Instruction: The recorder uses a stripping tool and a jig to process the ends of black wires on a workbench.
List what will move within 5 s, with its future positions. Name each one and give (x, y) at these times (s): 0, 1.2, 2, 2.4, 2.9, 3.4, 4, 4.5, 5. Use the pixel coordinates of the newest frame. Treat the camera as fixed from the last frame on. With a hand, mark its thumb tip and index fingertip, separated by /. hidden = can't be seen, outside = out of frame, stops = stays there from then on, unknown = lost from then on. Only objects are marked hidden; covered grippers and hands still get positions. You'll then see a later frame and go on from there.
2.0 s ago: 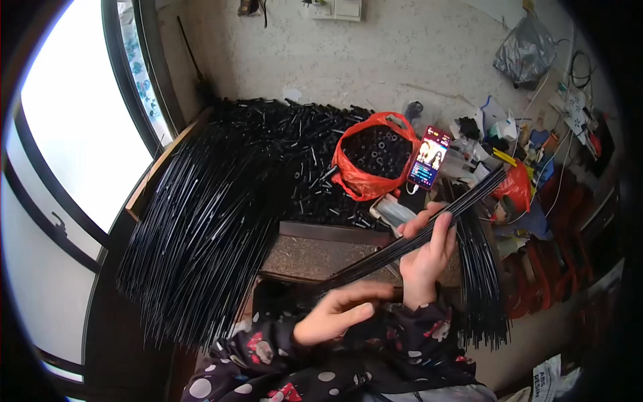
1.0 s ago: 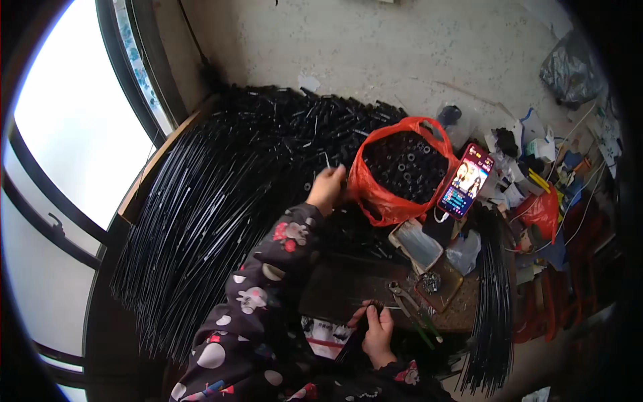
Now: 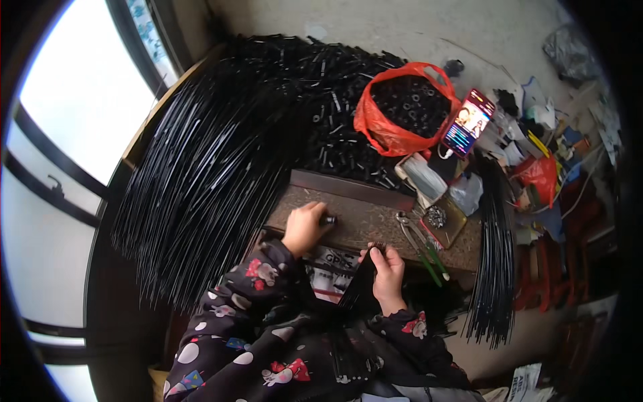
bundle of black umbrella ribs: (356, 286) (337, 306) (336, 302) (337, 300) (337, 301) (335, 297) (335, 302) stops
black plastic runner tube: (325, 219) (315, 242) (307, 240) (312, 260) (325, 258) (315, 245) (313, 250) (346, 234) (348, 238)
left hand: (329, 221)/(321, 214) (332, 254)/(338, 244) (330, 253)/(335, 242) (338, 269)/(340, 247) (338, 256)/(338, 245) (333, 257)/(334, 250) (324, 266)/(333, 257) (347, 237)/(356, 227) (352, 249)/(335, 238)
right hand: (374, 251)/(369, 247) (351, 260)/(356, 254) (347, 260)/(351, 255) (350, 259)/(353, 253) (353, 260)/(352, 253) (345, 260)/(333, 257) (339, 271)/(331, 266) (346, 270)/(345, 268) (349, 266)/(345, 265)

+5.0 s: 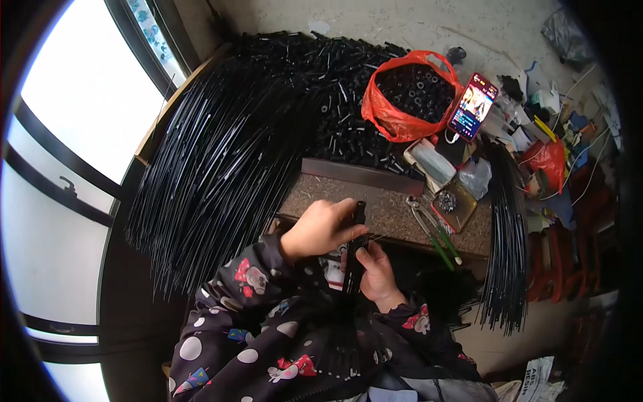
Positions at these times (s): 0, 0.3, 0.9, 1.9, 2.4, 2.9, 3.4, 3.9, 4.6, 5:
bundle of black umbrella ribs: (350, 286) (348, 285) (350, 289) (349, 292) (346, 299) (356, 298) (343, 265) (348, 250) (346, 250) (342, 240)
black plastic runner tube: (359, 219) (349, 224) (366, 231) (369, 228) (374, 250) (368, 244) (362, 237) (358, 217) (355, 209) (351, 217)
left hand: (363, 230)/(346, 220) (351, 233)/(346, 226) (351, 258)/(360, 231) (356, 256)/(352, 245) (351, 268)/(352, 260) (351, 278)/(354, 273) (359, 260)/(357, 238) (360, 260)/(362, 225) (358, 250)/(361, 219) (357, 251)/(360, 231)
right hand: (360, 248)/(357, 248) (352, 255)/(347, 248) (365, 254)/(358, 246) (371, 254)/(361, 245) (366, 273)/(354, 261) (351, 289)/(349, 275) (354, 265)/(358, 256) (357, 249)/(367, 241) (359, 242)/(363, 238) (349, 246)/(363, 237)

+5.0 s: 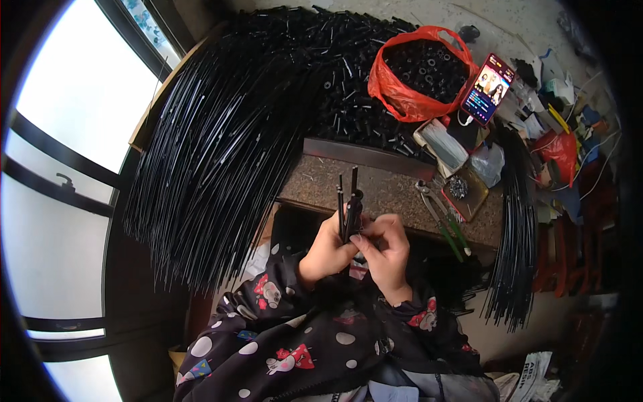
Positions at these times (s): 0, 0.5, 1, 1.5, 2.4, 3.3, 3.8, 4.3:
bundle of black umbrella ribs: (347, 231) (362, 229) (381, 232) (317, 205) (334, 199) (326, 214) (311, 216) (291, 201)
black plastic runner tube: (357, 206) (373, 208) (400, 221) (335, 177) (333, 177) (364, 169) (324, 178) (299, 168)
green-handled pincers: (441, 218) (441, 218) (420, 223) (417, 247) (394, 238) (391, 262) (387, 247) (396, 234)
left hand: (363, 242)/(367, 221) (382, 235)/(380, 225) (406, 250)/(417, 193) (371, 262)/(334, 143) (397, 243)/(375, 164) (388, 264)/(375, 204) (377, 257)/(363, 213) (336, 232)/(326, 196)
right hand: (354, 238)/(370, 229) (380, 248)/(390, 245) (417, 257)/(418, 244) (430, 290)/(440, 276) (409, 262)/(429, 226) (396, 296)/(379, 260) (379, 283)/(387, 270) (406, 297)/(409, 261)

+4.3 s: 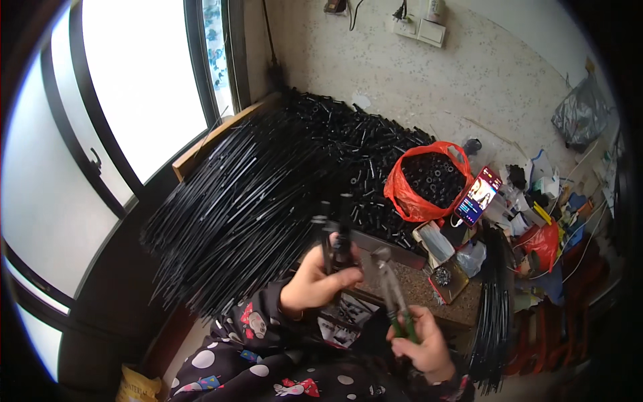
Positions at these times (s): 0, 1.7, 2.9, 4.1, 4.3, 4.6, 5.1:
bundle of black umbrella ribs: (333, 253) (354, 260) (358, 258) (358, 264) (345, 264) (352, 266) (376, 284)
black plastic runner tube: (344, 233) (365, 252) (373, 246) (364, 253) (351, 255) (356, 259) (382, 279)
green-handled pincers: (393, 294) (379, 312) (379, 323) (377, 314) (446, 264) (440, 270) (469, 257)
left hand: (359, 278)/(356, 255) (375, 267)/(374, 252) (378, 315)/(383, 252) (393, 287)/(382, 265) (385, 287)/(378, 254) (384, 287)/(379, 257) (396, 302)/(400, 277)
right hand: (395, 343)/(400, 316) (386, 336)/(388, 315) (385, 349)/(380, 349) (358, 339)/(359, 340) (433, 286)/(436, 288) (442, 279)/(447, 271) (442, 278)/(450, 273)

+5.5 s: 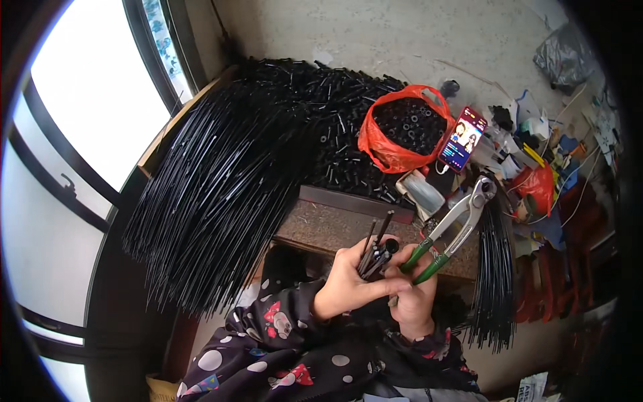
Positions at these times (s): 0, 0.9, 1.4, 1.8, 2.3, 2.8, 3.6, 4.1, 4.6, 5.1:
bundle of black umbrella ribs: (371, 261) (318, 233) (335, 246) (323, 239) (317, 236) (273, 253) (377, 293) (388, 273) (401, 256) (413, 252)
black plastic runner tube: (389, 248) (326, 217) (355, 236) (334, 225) (323, 230) (137, 192) hidden hidden hidden hidden
green-handled pincers: (450, 230) (365, 286) (386, 290) (381, 282) (397, 247) (410, 249) (410, 243) stops
left hand: (399, 283)/(394, 240) (358, 272)/(350, 229) (368, 260)/(358, 244) (374, 268)/(351, 249) (352, 253)/(346, 229) (159, 204)/(180, 217) (368, 275)/(368, 253) (402, 273)/(389, 268) (385, 134)/(386, 128) (377, 127)/(381, 126)
right hand: (394, 272)/(403, 255) (374, 313)/(364, 302) (393, 309)/(388, 301) (379, 310)/(378, 283) (398, 276)/(406, 260) (411, 271)/(426, 251) (414, 281)/(410, 269) (412, 267)/(414, 259) (437, 230)/(437, 224) (437, 232)/(435, 226)

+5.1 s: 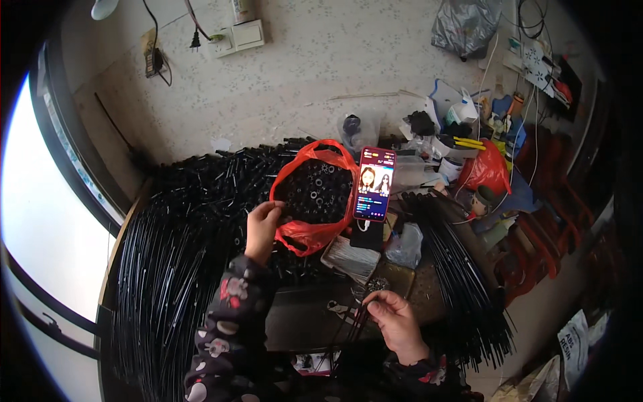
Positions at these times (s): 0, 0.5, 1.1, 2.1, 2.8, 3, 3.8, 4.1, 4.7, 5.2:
bundle of black umbrella ribs: (347, 337) (291, 379) (279, 401) (311, 383) outside (296, 400) (288, 380) (252, 368) (251, 378) (250, 374)
green-handled pincers: (347, 314) (347, 314) (347, 314) (347, 314) (347, 314) (347, 314) (351, 330) (324, 373) (308, 389) (303, 379)
black plastic ring: (280, 208) (303, 350) (296, 370) (319, 360) (299, 396) (297, 391) (287, 372) (253, 359) (246, 367) (245, 363)
left hand: (281, 211)/(286, 207) (286, 347)/(293, 339) (268, 371)/(271, 360) (310, 370)/(304, 364) (288, 397)/(313, 388) (268, 390)/(297, 378) (297, 383)/(309, 366) (236, 343)/(263, 327) (253, 364)/(267, 344) (279, 379)/(265, 348)
right hand: (368, 307)/(364, 301) (314, 356)/(314, 344) (297, 376)/(302, 362) (321, 366)/(318, 347) outside/(307, 359) (294, 391)/(299, 373) (366, 356)/(362, 343) (348, 393)/(354, 384) outside/(319, 394) (321, 400)/(319, 382)

